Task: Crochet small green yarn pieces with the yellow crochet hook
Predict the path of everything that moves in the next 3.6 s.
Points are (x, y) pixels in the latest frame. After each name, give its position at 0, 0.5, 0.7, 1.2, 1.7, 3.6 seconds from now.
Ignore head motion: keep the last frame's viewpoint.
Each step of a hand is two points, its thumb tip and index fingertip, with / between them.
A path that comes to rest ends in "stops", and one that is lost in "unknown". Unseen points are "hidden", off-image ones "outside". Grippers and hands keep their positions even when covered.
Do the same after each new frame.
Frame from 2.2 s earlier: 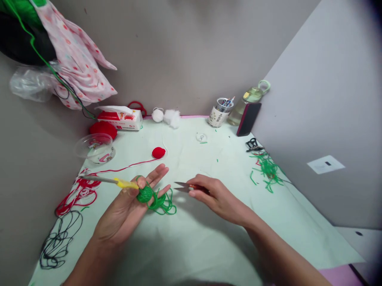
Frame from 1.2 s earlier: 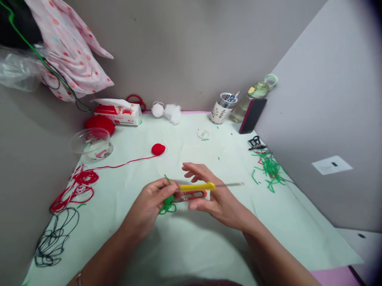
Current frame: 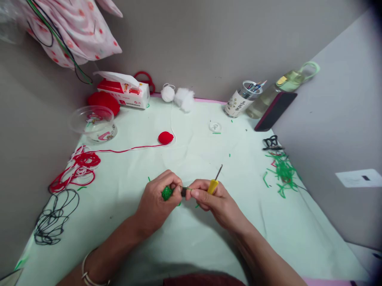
yellow crochet hook: (213, 187) (223, 170) (222, 170) (252, 156) (201, 177) (243, 118)
small green crocheted ball: (167, 192) (177, 179) (178, 181) (204, 162) (245, 122) (245, 122)
loose green working yarn: (172, 204) (172, 204) (172, 204) (172, 204) (172, 204) (227, 118)
left hand: (180, 187)/(180, 195) (180, 175)/(185, 169) (184, 180)/(183, 167) (177, 170)/(182, 171) (154, 156)/(170, 156) (76, 49)/(118, 78)
right hand: (189, 189)/(187, 200) (203, 171)/(199, 180) (205, 171)/(200, 180) (231, 152)/(219, 161) (187, 182)/(182, 173) (227, 119)/(232, 125)

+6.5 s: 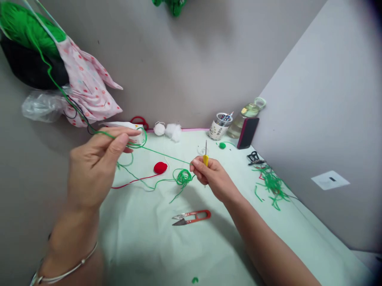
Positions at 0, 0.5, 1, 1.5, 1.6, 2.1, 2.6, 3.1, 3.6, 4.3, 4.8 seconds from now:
yellow crochet hook: (206, 161) (246, 177) (222, 190) (211, 203) (207, 207) (209, 197) (212, 194) (203, 206) (207, 201) (210, 198) (209, 202)
loose green working yarn: (182, 175) (172, 162) (186, 184) (189, 200) (190, 206) (186, 198) (183, 199) (183, 204) stops
left hand: (125, 135)/(137, 133) (94, 134)/(101, 130) (163, 188)/(149, 204) (198, 200)/(196, 183) (187, 189)/(195, 192) (185, 196)/(190, 198) (186, 201)/(186, 206) (186, 206)/(193, 209) (184, 207)/(188, 209) (183, 208)/(186, 212) (187, 208)/(190, 209)
right hand: (192, 158)/(191, 173) (231, 178)/(230, 187) (209, 188)/(206, 199) (196, 203)/(194, 222) (194, 207)/(192, 226) (194, 197)/(194, 209) (196, 195)/(197, 203) (186, 217)/(190, 216) (190, 205)/(191, 207) (189, 203)/(193, 203) (189, 205)/(191, 206)

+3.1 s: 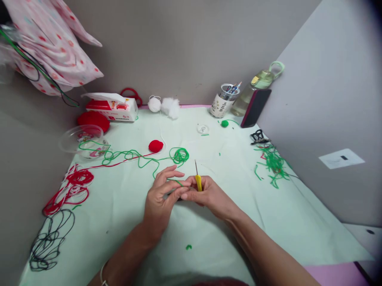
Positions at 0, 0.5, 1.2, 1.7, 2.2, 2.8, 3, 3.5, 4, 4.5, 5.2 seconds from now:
yellow crochet hook: (199, 184) (203, 178) (207, 176) (206, 180) (228, 179) (207, 210) (210, 203) (217, 186) (217, 174) (215, 179) (222, 173)
loose green working yarn: (178, 182) (179, 180) (180, 178) (179, 181) (179, 180) (179, 178) (179, 182) (184, 184) (184, 187) (186, 186) (192, 182)
left hand: (181, 184)/(188, 187) (179, 184)/(184, 187) (178, 186)/(181, 190) (182, 186)/(186, 187) (179, 180)/(177, 187) (179, 181)/(177, 188) (181, 183)/(180, 191) (183, 184)/(183, 193) (180, 181)/(182, 191) (189, 190)/(189, 197) (149, 171)/(160, 181)
right hand: (180, 194)/(185, 193) (185, 183)/(186, 185) (184, 181)/(188, 181) (183, 182)/(186, 184) (224, 165)/(203, 184) (191, 195)/(183, 192) (191, 194)/(185, 191) (201, 185)/(189, 186) (206, 175)/(197, 184) (199, 181)/(191, 180) (211, 174)/(203, 175)

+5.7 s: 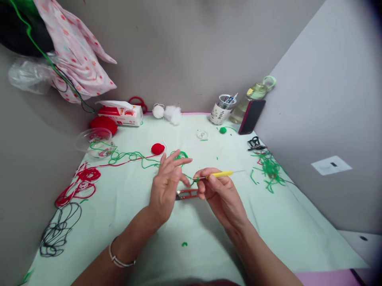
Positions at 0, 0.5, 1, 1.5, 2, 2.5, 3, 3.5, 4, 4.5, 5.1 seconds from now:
yellow crochet hook: (220, 175) (221, 179) (215, 183) (217, 185) (219, 181) (219, 180) (219, 196) (221, 179) (222, 180) (221, 176) (219, 187)
left hand: (179, 165)/(190, 185) (194, 182)/(196, 175) (199, 187)/(183, 158) (191, 178)/(184, 161) (197, 185)/(185, 162) (191, 181)/(183, 163) (193, 184)/(190, 167) (191, 181)/(187, 164) (190, 183)/(187, 165) (195, 184)/(190, 167) (190, 181)/(184, 166)
right hand: (208, 175)/(200, 176) (204, 178)/(197, 177) (197, 183)/(190, 182) (198, 182)/(190, 181) (201, 180)/(193, 181) (201, 180)/(194, 180) (200, 186)/(190, 180) (201, 180)/(194, 180) (204, 180)/(197, 179) (204, 177)/(196, 178) (197, 185)/(187, 183)

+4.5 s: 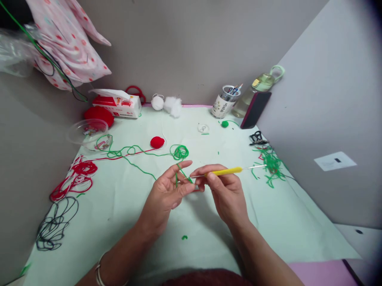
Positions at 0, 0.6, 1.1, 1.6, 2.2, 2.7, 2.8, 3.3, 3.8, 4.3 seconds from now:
yellow crochet hook: (226, 172) (224, 184) (224, 175) (223, 194) (226, 175) (228, 181) (232, 172) (228, 173) (210, 204) (221, 172)
left hand: (197, 180)/(192, 161) (193, 176)/(186, 160) (196, 180)/(192, 161) (193, 176)/(194, 165) (194, 177)/(191, 160) (192, 174)/(193, 166) (190, 174)/(190, 163) (196, 178)/(194, 165) (194, 176)/(195, 167) (196, 180)/(192, 163)
right hand: (208, 172)/(199, 173) (200, 181)/(190, 178) (206, 173)/(198, 176) (201, 180)/(192, 177) (208, 172)/(201, 173) (204, 176)/(196, 174) (208, 173)/(200, 173) (208, 173)/(201, 174) (198, 183)/(188, 177) (201, 174)/(192, 175)

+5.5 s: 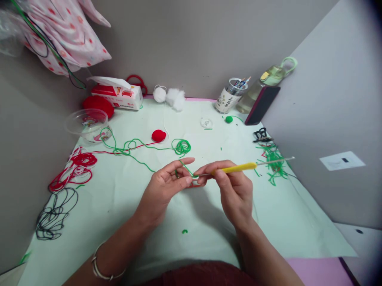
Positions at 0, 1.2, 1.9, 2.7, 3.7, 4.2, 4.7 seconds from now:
yellow crochet hook: (238, 168) (215, 202) (216, 196) (232, 166) (213, 208) (232, 175) (231, 171)
left hand: (194, 175)/(195, 168) (196, 172)/(195, 159) (195, 171)/(196, 160) (197, 175)/(198, 159) (194, 172)/(195, 157) (197, 173)/(198, 162) (194, 171)/(194, 158)
right hand: (215, 171)/(204, 173) (199, 179)/(190, 174) (198, 177)/(188, 173) (213, 166)/(205, 167) (201, 183)/(190, 178) (206, 175)/(196, 174) (212, 169)/(204, 169)

